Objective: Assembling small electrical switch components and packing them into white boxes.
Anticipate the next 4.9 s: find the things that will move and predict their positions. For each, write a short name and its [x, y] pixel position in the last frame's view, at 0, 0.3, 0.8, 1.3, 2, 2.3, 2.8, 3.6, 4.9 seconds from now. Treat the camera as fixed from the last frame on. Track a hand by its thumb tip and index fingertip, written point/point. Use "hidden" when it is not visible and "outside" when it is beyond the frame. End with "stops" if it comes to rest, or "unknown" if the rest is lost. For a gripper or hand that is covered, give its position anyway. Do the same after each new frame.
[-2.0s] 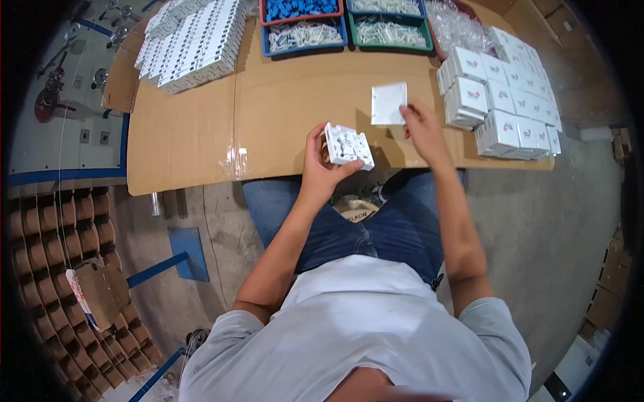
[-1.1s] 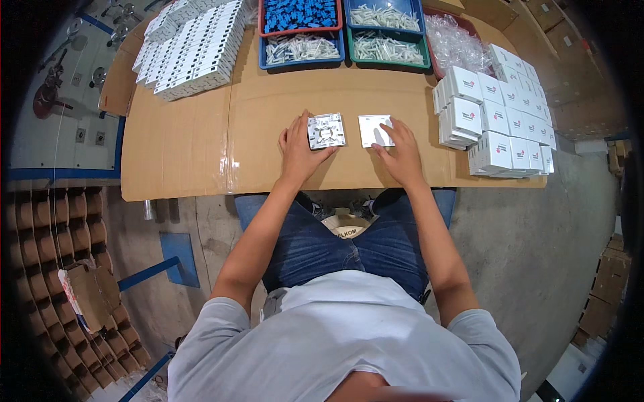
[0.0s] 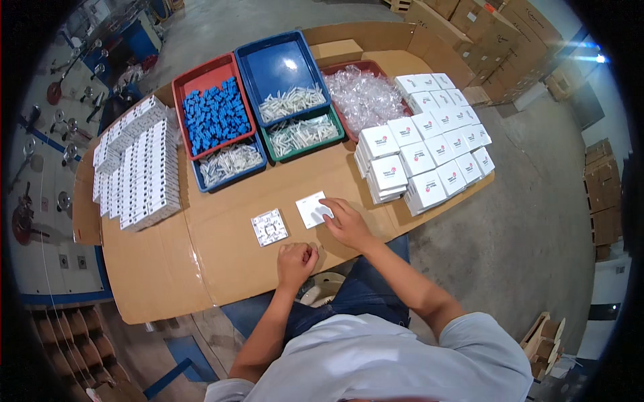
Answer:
small clear plastic bag: hidden hidden hidden hidden [375, 60] [349, 126] [305, 238] [290, 239] [289, 225]
left hand: [315, 250]/[309, 256] [319, 252]/[311, 259] [319, 257]/[310, 262] [318, 261]/[310, 264] [320, 257]/[311, 260] [311, 239]/[311, 238] [295, 237]/[296, 235] [275, 237]/[269, 233] [293, 242]/[288, 244]
right hand: [328, 215]/[325, 199] [377, 101]/[371, 93] [372, 70]/[368, 69] [365, 76]/[364, 73] [374, 54]/[374, 54] [348, 120]/[351, 118] [314, 228]/[316, 223] [302, 237]/[305, 235] [294, 228]/[295, 224]

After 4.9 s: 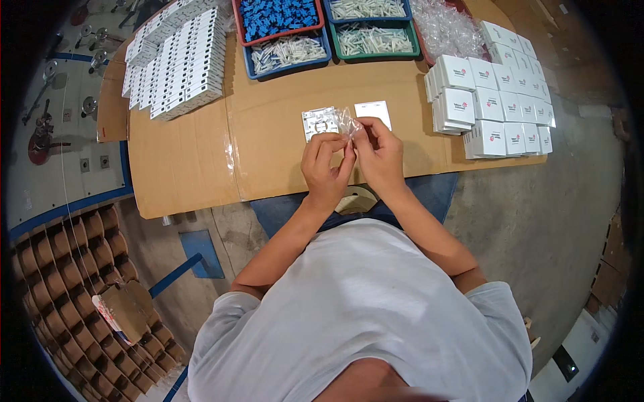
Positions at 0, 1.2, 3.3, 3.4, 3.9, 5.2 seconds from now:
small clear plastic bag: [348, 125] [334, 126] [340, 140] [338, 142] [336, 143] [340, 135]
left hand: [348, 144]/[342, 145] [314, 123]/[329, 115] [349, 150]/[344, 121] stops
right hand: [353, 129]/[354, 125] [350, 138]/[349, 126] [352, 136]/[344, 127] [354, 137]/[345, 130] [352, 137]/[348, 128] [357, 145]/[349, 137]

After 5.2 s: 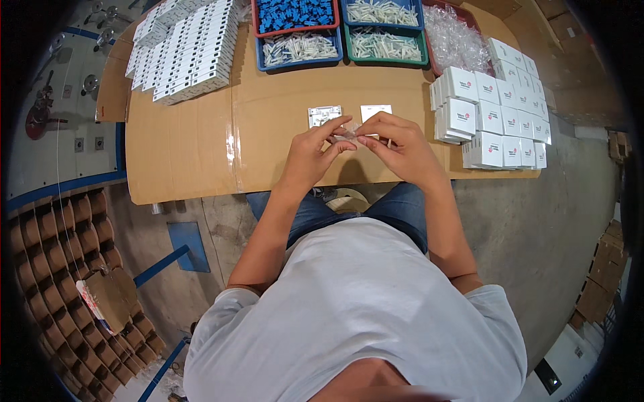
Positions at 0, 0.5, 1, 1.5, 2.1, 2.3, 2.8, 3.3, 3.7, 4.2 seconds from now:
small clear plastic bag: [348, 133] [350, 141] [352, 135] [356, 139] [353, 135] [355, 136] [339, 130] [295, 136] [301, 137] [301, 138]
left hand: [353, 149]/[350, 120] [350, 146]/[352, 122] [358, 145]/[353, 126] [363, 153]/[358, 122] [362, 151]/[353, 119] [364, 151]/[355, 120] [351, 145]/[342, 117] [304, 133]/[295, 124] [307, 137]/[298, 126] [311, 138]/[299, 128]
right hand: [365, 143]/[358, 135] [365, 143]/[356, 135] [359, 144]/[356, 131] [366, 126]/[353, 128] [367, 141]/[356, 146] [366, 144]/[366, 151] [367, 136]/[360, 138] [390, 42]/[387, 37] [382, 21]/[373, 17] [379, 23]/[379, 18]

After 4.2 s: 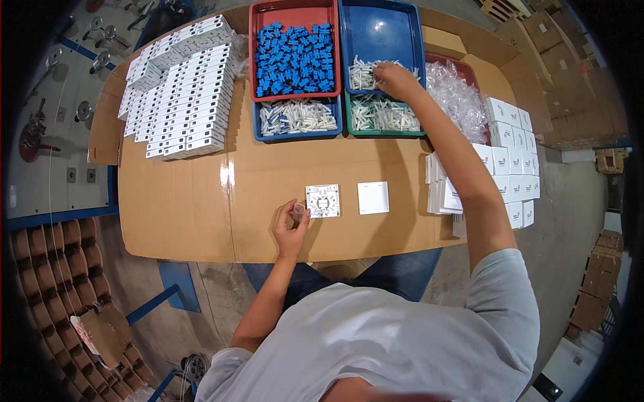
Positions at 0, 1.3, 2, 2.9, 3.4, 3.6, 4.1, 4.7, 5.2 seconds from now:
small clear plastic bag: [298, 212] [297, 209] [295, 208] [319, 215] [320, 217] [318, 213] [300, 203] [299, 235] [277, 243]
small white sleeve piece: hidden [396, 67] [381, 60] [334, 209] [325, 211] hidden hidden hidden hidden
left hand: [307, 212]/[295, 202] [305, 208]/[294, 198] [305, 206]/[294, 196] [331, 220]/[319, 202] [334, 219]/[324, 199] [334, 218]/[322, 197] [274, 194]/[309, 182] [277, 224]/[308, 217] [258, 236]/[283, 225]
right hand: [379, 85]/[380, 79] [383, 66]/[384, 65] [380, 57]/[379, 60] [342, 210]/[341, 205] [332, 212]/[334, 204] [336, 207]/[338, 201] [346, 195]/[346, 193] [300, 123]/[294, 119] [278, 121]/[273, 117]

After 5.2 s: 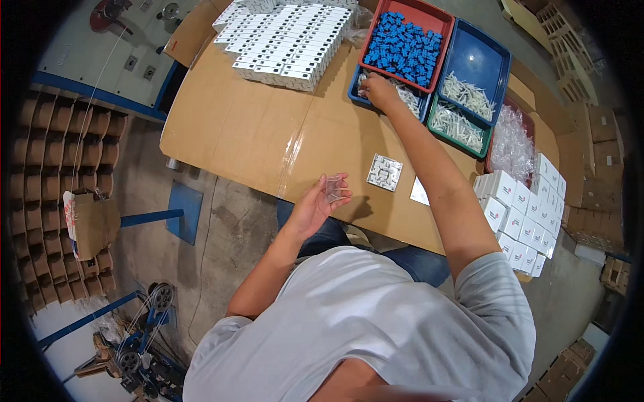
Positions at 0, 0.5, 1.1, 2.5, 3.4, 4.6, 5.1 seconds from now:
small clear plastic bag: [334, 189] [343, 163] [370, 164] [378, 184] [368, 188] [386, 172] [385, 174]
small white wall plug with screw: hidden [388, 86] [380, 155] [371, 191] [364, 193] hidden hidden
left hand: [320, 175]/[345, 176] [325, 146]/[354, 147] [358, 146]/[384, 154] [371, 176]/[386, 177] [363, 175]/[379, 178] [371, 160]/[394, 161] [371, 161]/[393, 161]
right hand: [365, 93]/[362, 88] [384, 84]/[384, 81] [388, 150]/[386, 145] [411, 155]/[412, 152] [448, 122]/[447, 118] [402, 163]/[398, 158] [396, 164]/[390, 163]

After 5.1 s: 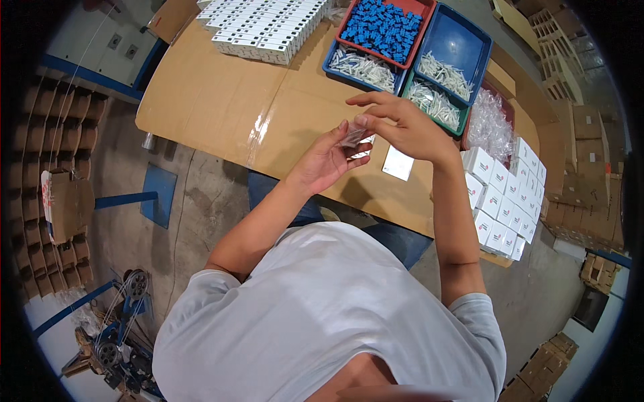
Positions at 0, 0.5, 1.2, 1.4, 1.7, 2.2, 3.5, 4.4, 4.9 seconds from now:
small clear plastic bag: [353, 135] [355, 132] [335, 172] [336, 175] [338, 178] [337, 167] [361, 132] [367, 123] [368, 121]
left hand: [339, 122]/[362, 125] [341, 122]/[364, 128] [330, 157]/[345, 172] [331, 161]/[347, 176] [333, 163]/[348, 178] [331, 156]/[348, 166] [352, 116]/[372, 125] [362, 120]/[378, 121] [372, 134]/[375, 127]
right hand: [364, 121]/[358, 124] [362, 120]/[352, 127] [429, 73]/[429, 69] [419, 70]/[421, 64] [429, 72]/[431, 68] [444, 59]/[445, 60] [375, 123]/[375, 118] [379, 117]/[377, 116] [382, 112]/[380, 114]

